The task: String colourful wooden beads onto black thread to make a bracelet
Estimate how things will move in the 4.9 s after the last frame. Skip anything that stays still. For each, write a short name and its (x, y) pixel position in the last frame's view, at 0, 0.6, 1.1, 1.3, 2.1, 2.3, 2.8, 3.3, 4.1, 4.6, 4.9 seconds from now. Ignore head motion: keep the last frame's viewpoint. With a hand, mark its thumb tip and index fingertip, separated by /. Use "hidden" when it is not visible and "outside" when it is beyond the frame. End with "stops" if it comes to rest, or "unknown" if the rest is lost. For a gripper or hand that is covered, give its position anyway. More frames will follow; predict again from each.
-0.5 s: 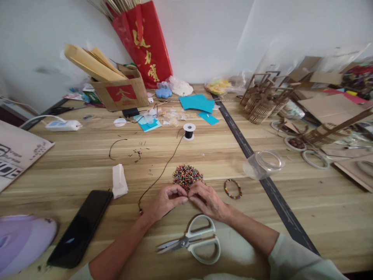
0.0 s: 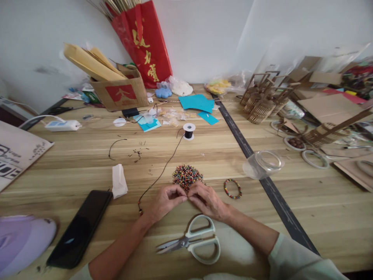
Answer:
left hand: (186, 198)/(185, 200) (182, 193)/(179, 195) (179, 191)/(178, 194) (180, 191)/(177, 192) (195, 217)/(191, 223) (195, 215)/(191, 222) (184, 197)/(185, 200) stops
right hand: (190, 199)/(189, 200) (197, 188)/(195, 192) (191, 194)/(188, 195) (190, 195)/(187, 196) (190, 193)/(188, 195) (190, 193)/(188, 195) (192, 192)/(188, 193) (192, 194)/(190, 197) (190, 198)/(188, 200) stops

